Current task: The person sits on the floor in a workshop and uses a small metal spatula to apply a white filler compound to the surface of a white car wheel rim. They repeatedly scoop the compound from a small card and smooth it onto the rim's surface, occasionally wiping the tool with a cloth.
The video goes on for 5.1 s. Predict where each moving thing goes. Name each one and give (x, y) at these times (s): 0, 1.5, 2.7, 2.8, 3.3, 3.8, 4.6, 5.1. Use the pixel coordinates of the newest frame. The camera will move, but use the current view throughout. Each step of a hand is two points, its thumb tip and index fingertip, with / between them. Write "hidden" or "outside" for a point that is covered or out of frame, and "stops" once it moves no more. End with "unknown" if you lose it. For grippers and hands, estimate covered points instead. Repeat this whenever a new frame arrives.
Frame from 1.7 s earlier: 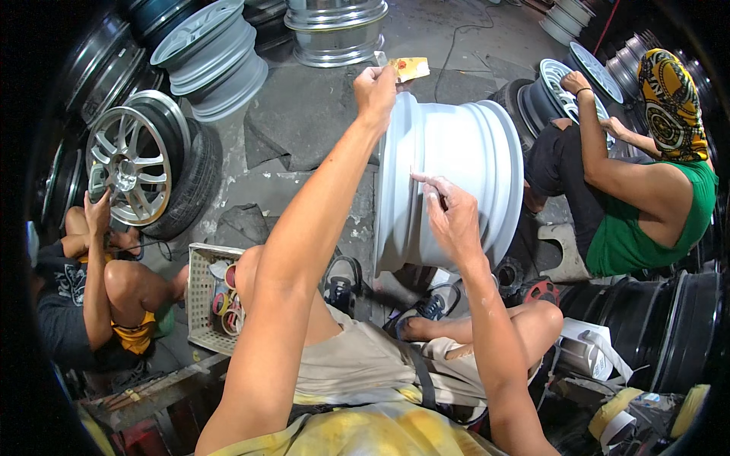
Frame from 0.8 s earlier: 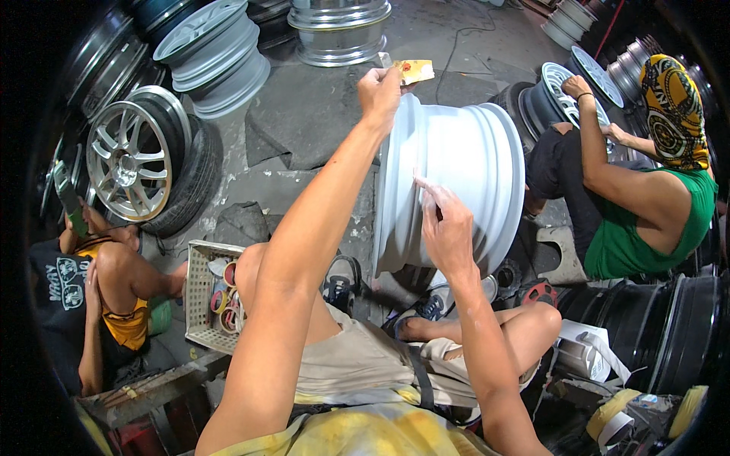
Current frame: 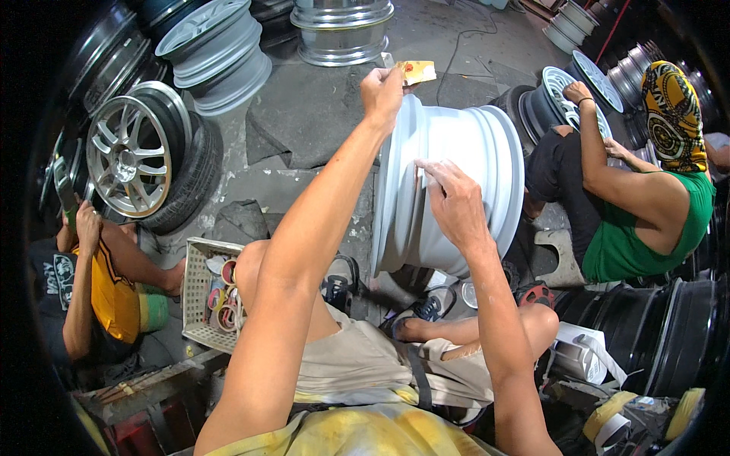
right hand: (434, 178)/(424, 161) (431, 216)/(420, 200) (434, 218)/(420, 196) (435, 211)/(421, 190) (433, 208)/(421, 189) (435, 185)/(426, 166) (432, 218)/(423, 195) (428, 194)/(418, 171)

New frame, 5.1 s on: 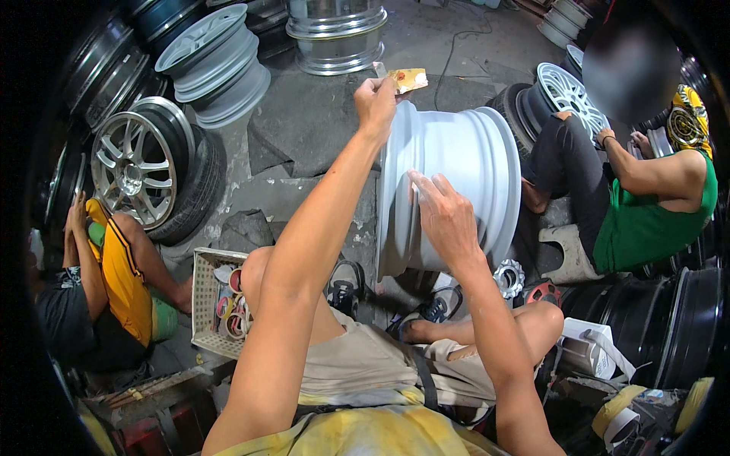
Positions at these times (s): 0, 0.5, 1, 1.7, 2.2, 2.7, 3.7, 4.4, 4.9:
small yellow card with filler: (409, 80) (407, 79) (442, 138) (452, 158) (419, 88) (428, 100) stops
small metal spatula: (380, 70) (380, 69) (436, 92) (454, 114) (394, 58) (405, 71) stops
left hand: (392, 78)/(393, 81) (390, 75)/(392, 80) (434, 118)/(427, 124) (447, 139)/(440, 147) (402, 78)/(397, 84) (413, 89)/(406, 96) stops
right hand: (425, 196)/(414, 174) (443, 249)/(433, 221) (483, 233)/(480, 215) (477, 208)/(461, 186) (466, 228)/(454, 211) (464, 227)/(449, 207) (469, 220)/(453, 197) (466, 222)/(448, 199) (465, 224)/(448, 208)

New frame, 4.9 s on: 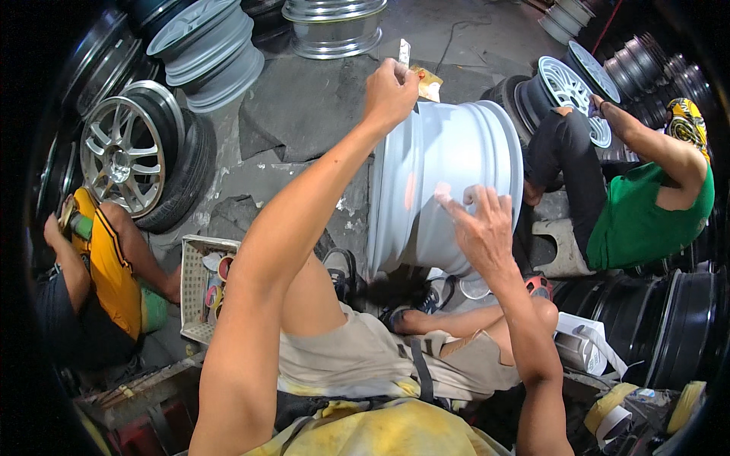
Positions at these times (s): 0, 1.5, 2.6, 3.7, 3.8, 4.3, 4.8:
small yellow card with filler: (428, 83) (424, 81) (425, 81) (444, 84) (463, 122) (498, 226) (472, 139)
small metal spatula: (404, 54) (399, 53) (400, 51) (424, 47) (463, 73) (509, 166) (495, 176)
left hand: (411, 73)/(403, 79) (408, 70)/(401, 75) (409, 70)/(400, 75) (428, 70)/(423, 76) (450, 100)/(445, 105) (499, 200)/(488, 203) (456, 114)/(452, 118)
right hand: (461, 214)/(445, 198) (457, 222)/(440, 202) (458, 214)/(442, 194) (489, 210)/(490, 188) (516, 195)/(517, 175) (519, 170)/(495, 156) (506, 189)/(509, 182)

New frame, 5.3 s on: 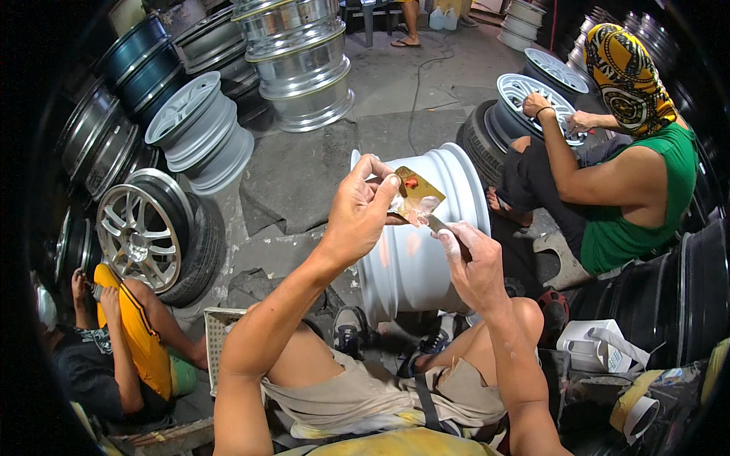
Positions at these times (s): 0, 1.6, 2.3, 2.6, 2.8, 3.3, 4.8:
small yellow card with filler: (415, 195) (430, 192) (367, 139) (367, 138) (390, 141) (395, 136) (387, 132)
small metal spatula: (438, 225) (446, 223) (418, 250) (421, 256) (436, 251) (424, 269) (422, 259)
left hand: (396, 174)/(397, 180) (414, 174)/(414, 177) (345, 127)/(347, 131) (346, 128)/(347, 133) (370, 133)/(370, 137) (375, 130)/(375, 135) (369, 128)/(370, 132)
right hand: (447, 235)/(447, 232) (459, 233)/(449, 226) (433, 267)/(432, 248) (437, 270)/(433, 252) (449, 265)/(447, 254) (447, 267)/(422, 245) (446, 258)/(422, 237)

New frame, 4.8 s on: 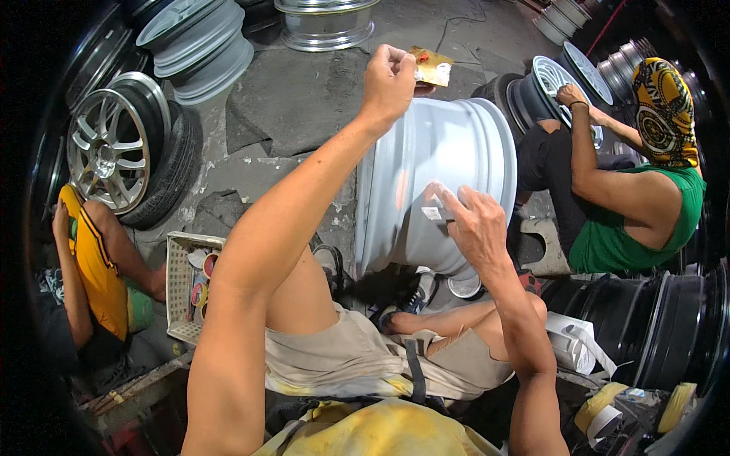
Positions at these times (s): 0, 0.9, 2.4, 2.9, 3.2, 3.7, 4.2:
small yellow card with filler: (431, 67) (433, 68) (435, 70) (434, 70) (430, 71) (430, 72) (402, 63)
small metal spatula: (433, 213) (442, 214) (427, 222) (428, 234) (430, 240) (442, 217) (504, 245)
left hand: (413, 56)/(411, 61) (414, 57)/(411, 62) (415, 59)/(413, 65) (413, 59)/(411, 64) (412, 59)/(411, 64) (412, 60)/(410, 65) (393, 42)/(392, 46)
right hand: (457, 219)/(440, 190) (463, 219)/(447, 191) (451, 221)/(433, 194) (449, 231)/(431, 203) (453, 234)/(432, 207) (465, 223)/(445, 191) (500, 235)/(501, 215)

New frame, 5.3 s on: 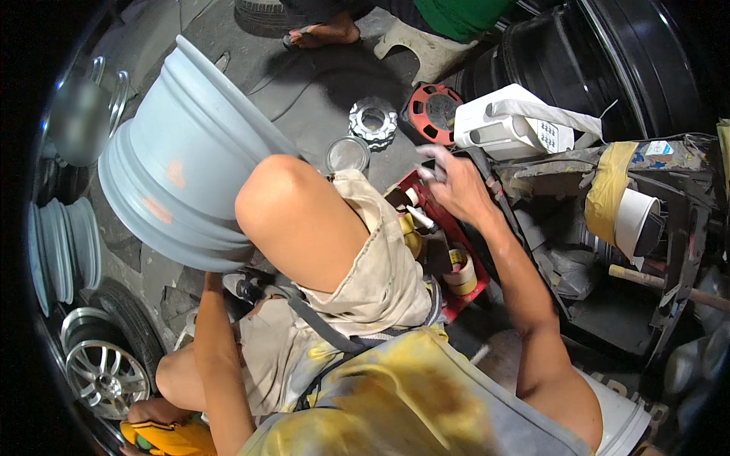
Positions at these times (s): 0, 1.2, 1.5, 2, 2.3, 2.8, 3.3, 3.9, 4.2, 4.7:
small metal spatula: hidden outside (303, 9) hidden hidden hidden (303, 19) (299, 129) (274, 230) (250, 254)
tan cloth rag: hidden hidden hidden hidden (351, 447) (358, 435) (349, 447) outside (135, 274) (161, 288)
folded newspaper: hidden outside outside outside outside (371, 445) (371, 445) hidden hidden hidden
left hand: (223, 241)/(225, 247) (211, 374)/(214, 371) (229, 390)/(230, 386) (356, 431)/(357, 433) (389, 421)/(383, 417) (368, 440)/(368, 446) (347, 447)/(351, 455) unknown
right hand: (427, 172)/(424, 150) (329, 1)/outside (262, 22)/outside (335, 11)/outside (284, 21)/(281, 7) (200, 63)/(223, 17) (252, 39)/(246, 18) (240, 139)/(226, 114) (227, 256)/(200, 241) (226, 283)/(213, 282)

